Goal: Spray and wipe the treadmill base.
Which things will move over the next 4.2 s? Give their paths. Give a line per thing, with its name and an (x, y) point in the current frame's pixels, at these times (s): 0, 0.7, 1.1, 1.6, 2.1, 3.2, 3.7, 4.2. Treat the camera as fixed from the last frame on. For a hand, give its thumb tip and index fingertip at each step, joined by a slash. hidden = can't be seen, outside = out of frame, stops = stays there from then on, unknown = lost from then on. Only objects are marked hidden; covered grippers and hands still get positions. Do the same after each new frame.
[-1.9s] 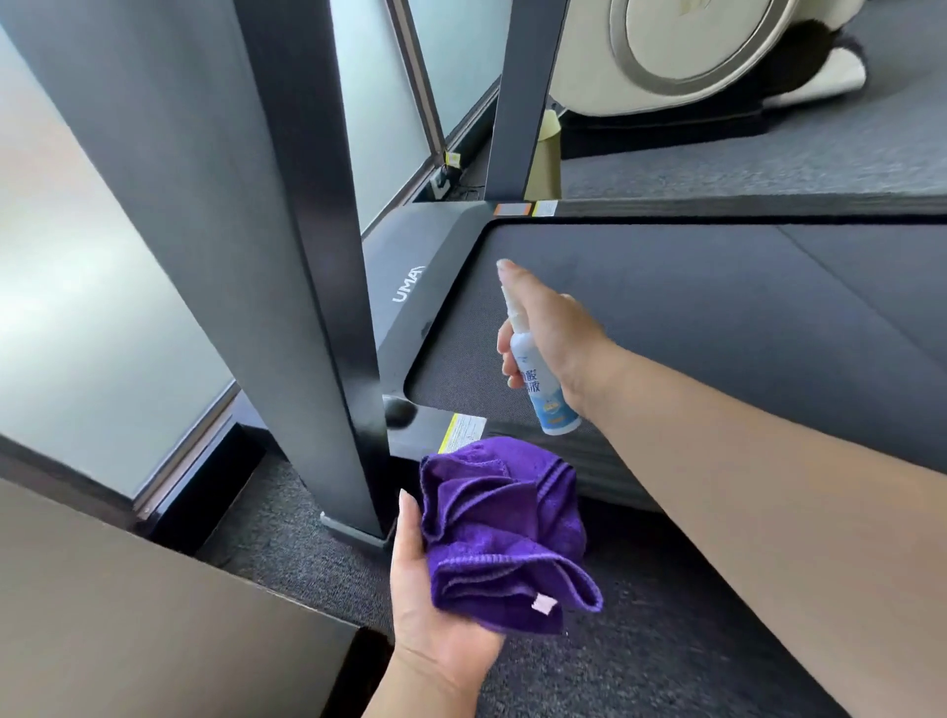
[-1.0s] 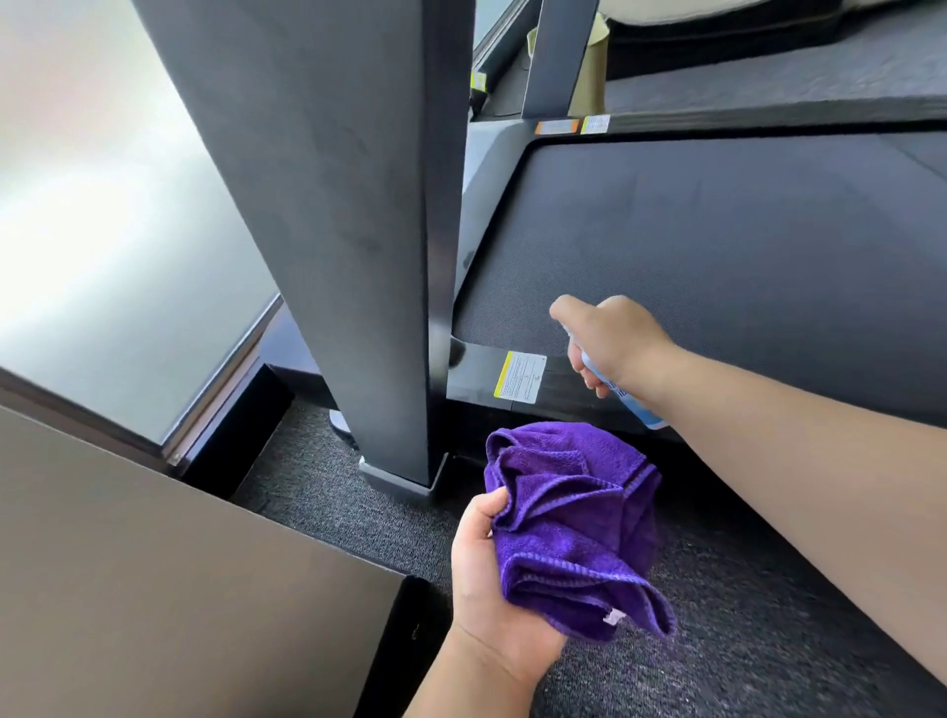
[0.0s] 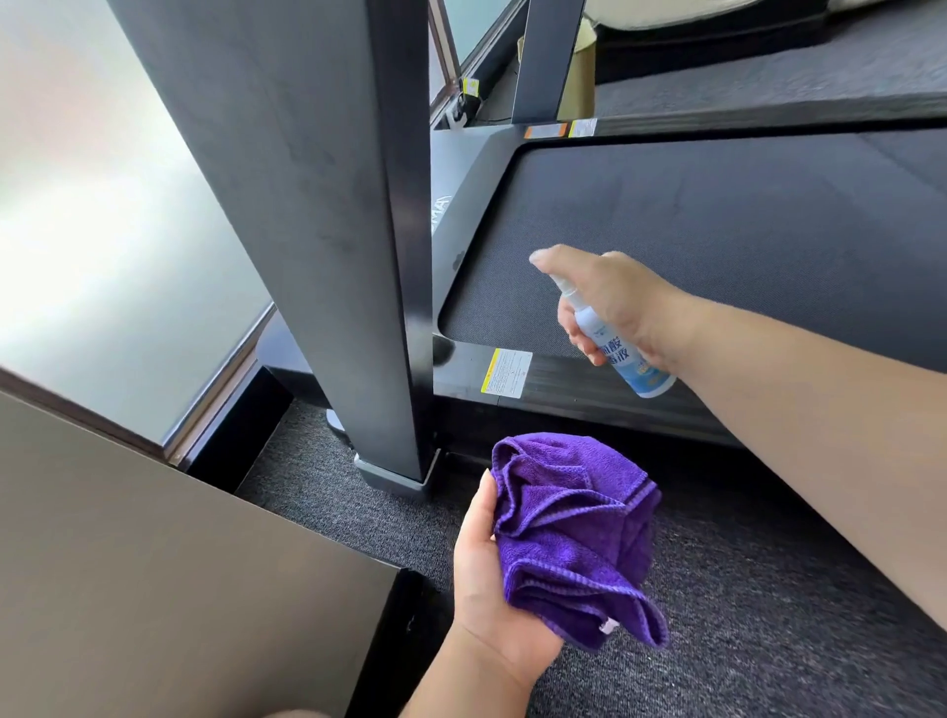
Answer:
purple cloth: (574, 536) (594, 541) (598, 543) (607, 546) (589, 538) (572, 493) (495, 335) (466, 342)
white and blue spray bottle: (614, 340) (701, 355) (752, 357) (838, 372) (929, 384) outside outside outside
left hand: (517, 469)/(589, 482) (536, 476)/(608, 486) (538, 476)/(607, 484) (534, 474)/(612, 485) (513, 470)/(584, 472) (524, 440)/(566, 438) (504, 353)/(487, 301) (485, 366)/(464, 336)
right hand: (530, 259)/(574, 323) (609, 293)/(651, 340) (638, 281)/(692, 339) (717, 305)/(777, 357) (790, 323)/(861, 367) (875, 348)/(924, 385) (855, 330)/(927, 351) (935, 335)/outside

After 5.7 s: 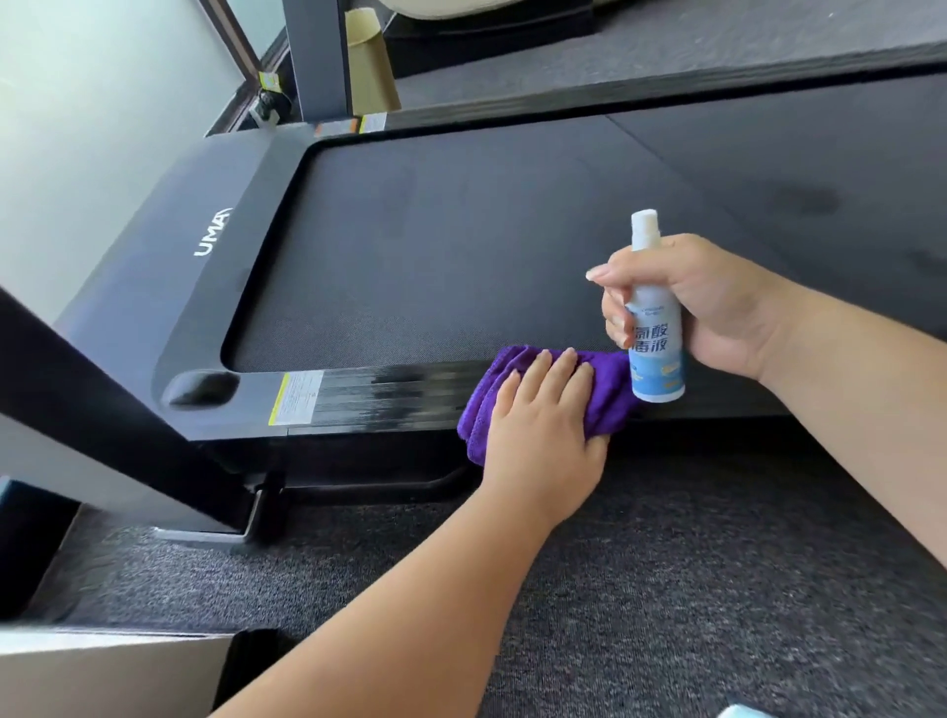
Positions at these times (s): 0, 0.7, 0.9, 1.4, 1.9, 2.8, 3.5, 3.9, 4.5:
purple cloth: (545, 394) (396, 391) (399, 394) (395, 396) (447, 390) (747, 381) (681, 386) (534, 388) (811, 388)
white and blue spray bottle: (654, 311) (630, 291) (646, 263) (734, 306) (940, 306) outside outside outside outside
left hand: (599, 427)/(583, 367) (443, 388)/(428, 346) (444, 389)/(431, 351) (445, 389)/(430, 352) (498, 389)/(472, 347) (833, 385)/(779, 325) (741, 409)/(710, 351) (588, 391)/(554, 345) (898, 397)/(842, 332)
right hand: (590, 278)/(634, 295) (574, 258)/(615, 273) (580, 229)/(624, 245) (652, 287)/(705, 307) (841, 288)/(898, 315) outside outside outside outside

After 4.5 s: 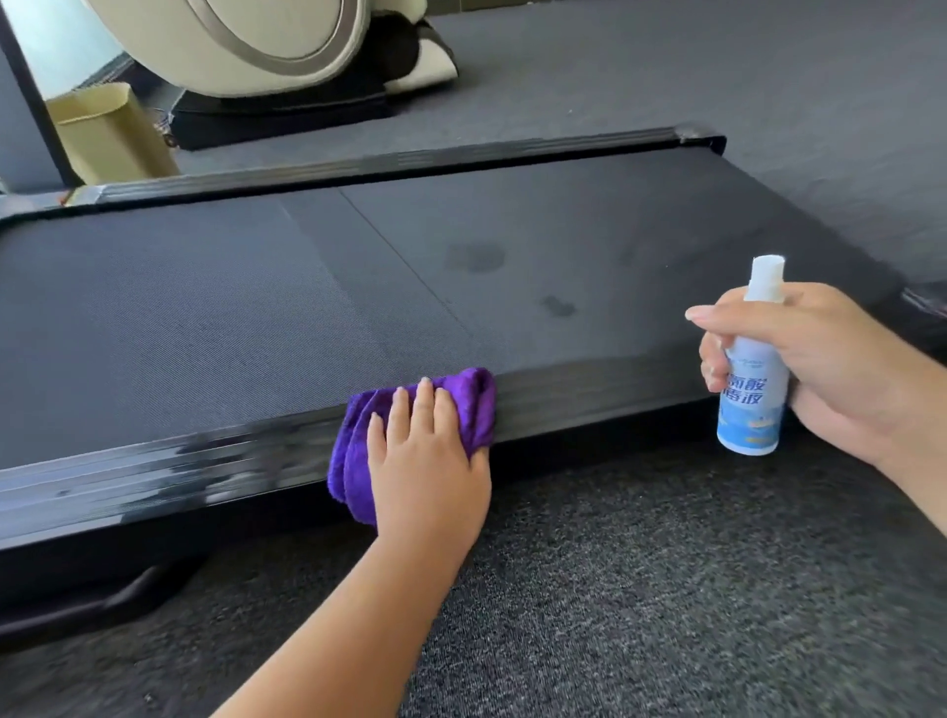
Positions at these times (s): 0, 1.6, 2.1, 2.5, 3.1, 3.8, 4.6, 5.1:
purple cloth: (411, 437) hidden (416, 436) (413, 438) (513, 407) (823, 348) (737, 353) (737, 356)
white and blue spray bottle: (756, 360) hidden (862, 311) (750, 255) (901, 341) outside outside outside

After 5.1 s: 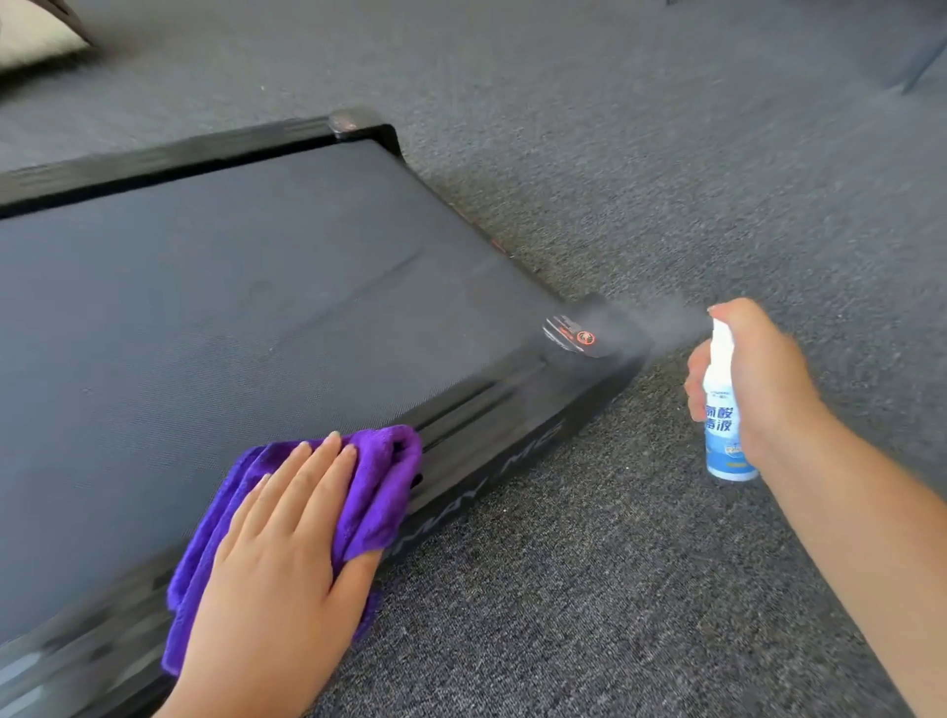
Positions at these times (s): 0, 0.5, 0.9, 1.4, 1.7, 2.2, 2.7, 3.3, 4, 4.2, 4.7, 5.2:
purple cloth: (296, 533) (305, 523) (399, 462) (467, 416) (497, 410) (586, 320) (606, 320) (490, 439) (531, 407) (572, 356) (616, 324) (594, 326)
white and blue spray bottle: (727, 406) (748, 408) (740, 428) (708, 424) (729, 456) (750, 419) (736, 396) (728, 414) (713, 422) (711, 429) (663, 460) (639, 483)
left hand: (375, 535)/(355, 453) (383, 528)/(359, 454) (469, 457)/(431, 395) (520, 411)/(465, 357) (566, 411)/(506, 358) (646, 326)/(614, 278) (665, 346)/(638, 328) (511, 527)/(549, 454) (602, 424)/(566, 360) (644, 366)/(616, 311) (660, 340)/(653, 312) (609, 333)/(615, 303)
right hand: (709, 311)/(700, 362) (737, 323)/(734, 365) (758, 348)/(749, 397) (735, 347)/(717, 398) (743, 365)/(727, 429) (776, 340)/(750, 400) (761, 322)/(736, 374) (763, 334)/(735, 382) (734, 340)/(717, 392) (733, 348)/(711, 401) (698, 404)/(679, 438) (679, 427)/(659, 462)

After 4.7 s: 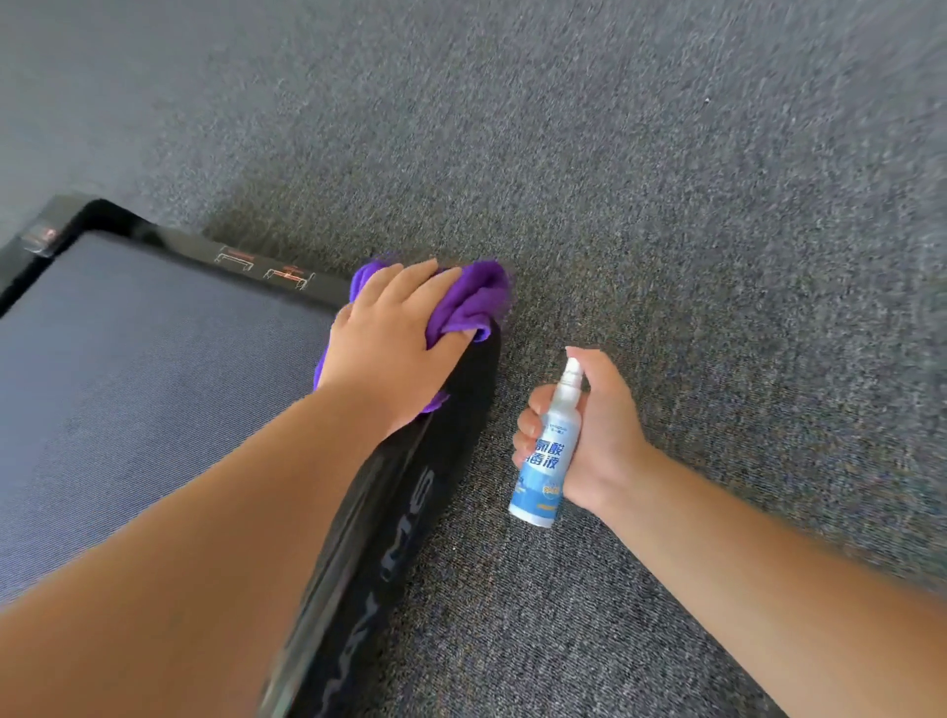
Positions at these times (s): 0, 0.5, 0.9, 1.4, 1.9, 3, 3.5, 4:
purple cloth: (417, 326) (389, 350) (376, 376) (344, 436) (346, 435) (457, 338) (416, 462) (366, 609)
white and blue spray bottle: (549, 447) (534, 490) (526, 557) (495, 661) (476, 659) (606, 421) (551, 395) (516, 487)
left hand: (467, 322)/(459, 274) (404, 353)/(402, 300) (393, 387)/(391, 321) (365, 447)/(366, 376) (370, 445)/(367, 374) (501, 412)/(526, 358) unknown
right hand: (561, 353)/(551, 416) (554, 391)/(543, 456) (546, 446)/(540, 513) (506, 533)/(507, 607) (479, 534)/(484, 603) (632, 311)/(608, 387) (586, 288)/(562, 360) (537, 360)/(514, 455)

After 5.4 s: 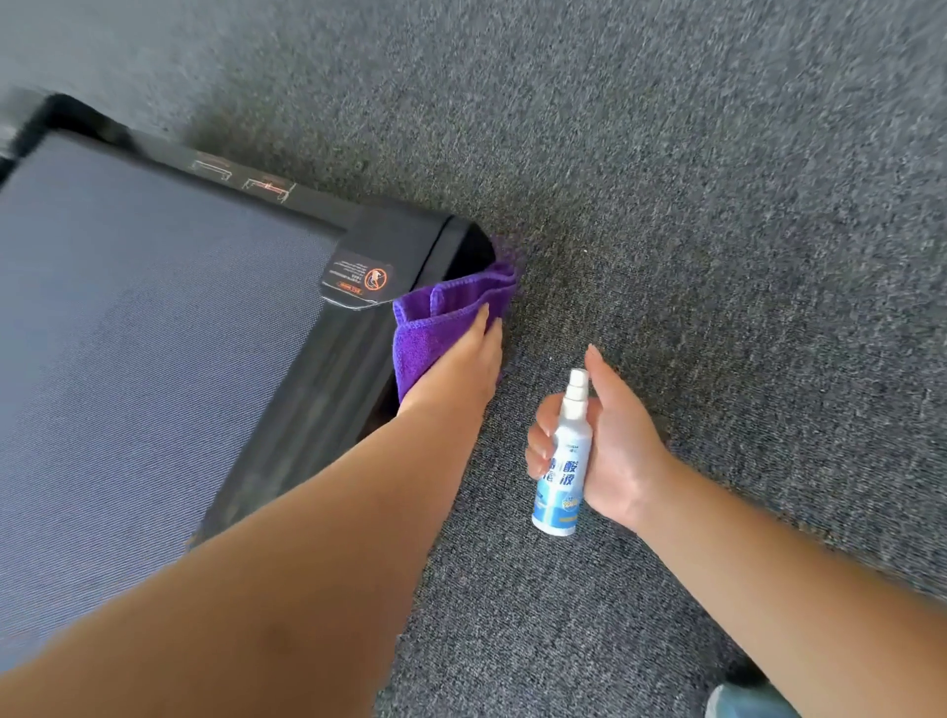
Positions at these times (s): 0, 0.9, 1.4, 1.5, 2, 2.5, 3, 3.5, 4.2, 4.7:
purple cloth: (447, 323) outside outside outside (371, 420) (366, 447) outside outside outside outside
white and blue spray bottle: (564, 457) (426, 678) (441, 675) (453, 659) (507, 629) (480, 673) outside outside outside outside
left hand: (453, 404)/(500, 354) outside outside outside (397, 493)/(435, 418) (372, 536)/(418, 466) outside outside outside outside
right hand: (579, 348)/(556, 436) (385, 540)/(410, 650) (408, 536)/(421, 640) (419, 524)/(432, 626) (473, 483)/(494, 590) (434, 540)/(461, 641) (333, 619)/outside outside outside outside

